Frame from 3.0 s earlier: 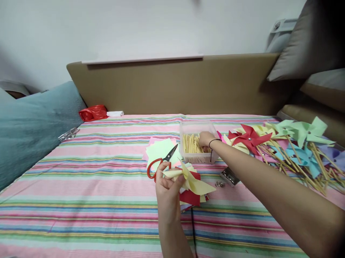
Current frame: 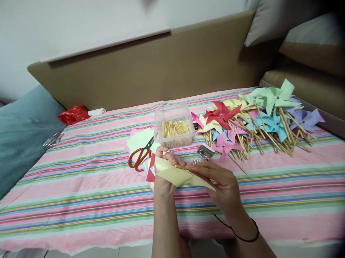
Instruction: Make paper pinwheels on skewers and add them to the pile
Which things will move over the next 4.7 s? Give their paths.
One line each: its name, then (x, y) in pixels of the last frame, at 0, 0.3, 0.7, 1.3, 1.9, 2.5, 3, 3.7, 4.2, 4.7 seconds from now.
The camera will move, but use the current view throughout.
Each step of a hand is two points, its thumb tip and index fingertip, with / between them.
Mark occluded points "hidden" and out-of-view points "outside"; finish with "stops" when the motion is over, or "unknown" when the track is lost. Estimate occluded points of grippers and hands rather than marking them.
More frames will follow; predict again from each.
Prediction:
pale yellow paper pinwheel: (181, 174) (186, 156) (173, 147) (178, 141) (178, 140) (178, 138) (181, 126) (328, 89) (295, 97) (299, 101)
wooden skewer: (188, 169) (192, 168) (186, 165) (188, 159) (189, 161) (187, 158) (189, 145) (330, 114) (315, 113) (312, 117)
left hand: (172, 161)/(166, 152) (183, 156)/(167, 146) (170, 149)/(156, 148) (167, 145)/(161, 144) (174, 148)/(166, 145) (178, 149)/(169, 145) (192, 148)/(186, 145) (193, 146)/(183, 140) (193, 144)/(183, 139) (163, 144)/(158, 142)
right hand: (196, 173)/(188, 168) (195, 168)/(190, 167) (192, 173)/(189, 171) (195, 172)/(193, 170) (193, 173)/(192, 171) (193, 171)/(192, 168) (194, 163)/(192, 161) (329, 127)/(321, 129) (324, 122)/(318, 125) outside

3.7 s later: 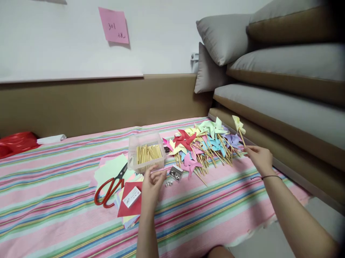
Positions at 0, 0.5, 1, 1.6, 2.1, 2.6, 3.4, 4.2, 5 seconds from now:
pale yellow paper pinwheel: (238, 125) (227, 129) (229, 132) stops
wooden skewer: (243, 140) (238, 139) (233, 143) (222, 154) stops
red paper square for a pinwheel: (131, 199) (131, 199) (131, 199) (131, 199) (137, 203) (136, 205) (138, 203) (161, 183) (168, 177)
left hand: (166, 172)/(158, 167) (165, 169)/(157, 165) (140, 173)/(135, 172) (135, 196)/(126, 197) (138, 196)/(133, 199) (129, 196)/(130, 201) (127, 193)/(127, 203) unknown
right hand: (245, 147)/(242, 148) (243, 144)/(241, 146) (249, 143)/(247, 139) (151, 195)/(150, 195) (151, 198)/(152, 193) (157, 196)/(154, 192) (139, 219)/(148, 194) (174, 178)/(177, 187) (179, 174)/(181, 176)

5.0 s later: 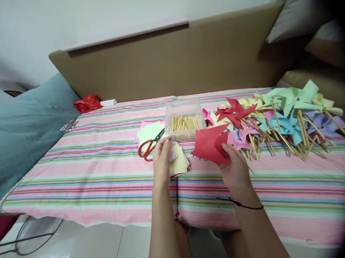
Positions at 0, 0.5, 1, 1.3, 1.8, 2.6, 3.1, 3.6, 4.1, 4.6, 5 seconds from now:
red paper square for a pinwheel: (211, 144) (200, 149) (198, 148) (200, 150) (199, 151) (198, 149) (199, 150) stops
left hand: (168, 140)/(170, 138) (198, 147)/(196, 143) (196, 147)/(193, 145) (200, 148)/(196, 146) (199, 148)/(197, 147) (200, 148)/(195, 144) (202, 149)/(197, 145) (193, 147)/(191, 141) (199, 145)/(198, 144) (201, 148)/(194, 144) (201, 148)/(191, 144)
right hand: (223, 145)/(223, 148) (213, 147)/(212, 151) (216, 144)/(213, 145) (213, 146)/(213, 144) (208, 150)/(206, 147) (208, 146)/(211, 136) (205, 148)/(213, 137) (205, 149)/(213, 137) stops

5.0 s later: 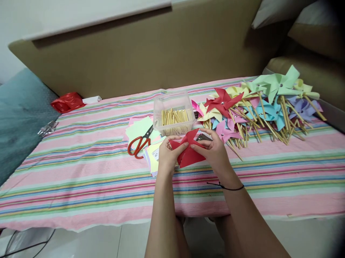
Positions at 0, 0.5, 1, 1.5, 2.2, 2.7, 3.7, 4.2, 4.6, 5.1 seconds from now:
left hand: (189, 142)/(180, 138) (190, 144)/(179, 139) (189, 143)/(178, 139) (190, 144)/(178, 139) (190, 144)/(180, 140) (190, 144)/(176, 139) (190, 146)/(176, 138) (191, 147)/(179, 139) (192, 148)/(177, 140) (180, 149)/(179, 142)

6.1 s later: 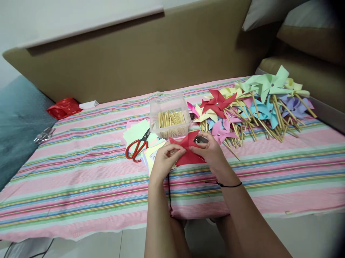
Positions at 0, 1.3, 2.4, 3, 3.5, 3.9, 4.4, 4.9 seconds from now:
red paper square for a pinwheel: (188, 148) (187, 148) (186, 149) (184, 146) (174, 142) (179, 141) stops
left hand: (186, 150)/(185, 151) (188, 147)/(170, 138) (187, 147)/(172, 139) (183, 144)/(167, 141) (175, 139)/(162, 141) (180, 141)/(166, 140) (181, 140)/(168, 142) (181, 141)/(169, 143)
right hand: (189, 146)/(197, 135) (189, 145)/(198, 133) (188, 146)/(197, 134) (194, 140)/(197, 134) (190, 142)/(185, 142) (182, 145)/(182, 143) stops

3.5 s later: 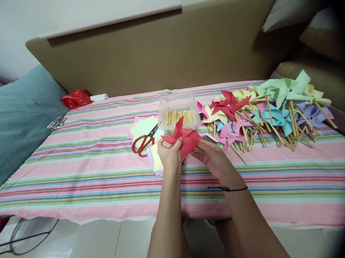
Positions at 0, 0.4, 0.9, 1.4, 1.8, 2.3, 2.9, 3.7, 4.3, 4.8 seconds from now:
red paper square for a pinwheel: (182, 139) (187, 139) (188, 138) (188, 139) (191, 138) (193, 138) (195, 138) (198, 141) (191, 144) (194, 146)
left hand: (183, 137)/(170, 138) (189, 139)/(174, 137) (189, 138)/(176, 139) (189, 139)/(176, 140) (192, 138)/(178, 140) (194, 138)/(180, 140) (196, 139)/(182, 139) (193, 139)/(182, 136) (192, 143)/(176, 138) (196, 145)/(180, 138)
right hand: (199, 141)/(193, 141) (191, 142)/(190, 141) (191, 141)/(192, 142) (191, 141)/(193, 141) (196, 139)/(197, 140) (196, 139)/(197, 140) (198, 139)/(199, 140) (200, 141)/(202, 144) (196, 143)/(200, 137) (195, 144)/(205, 132)

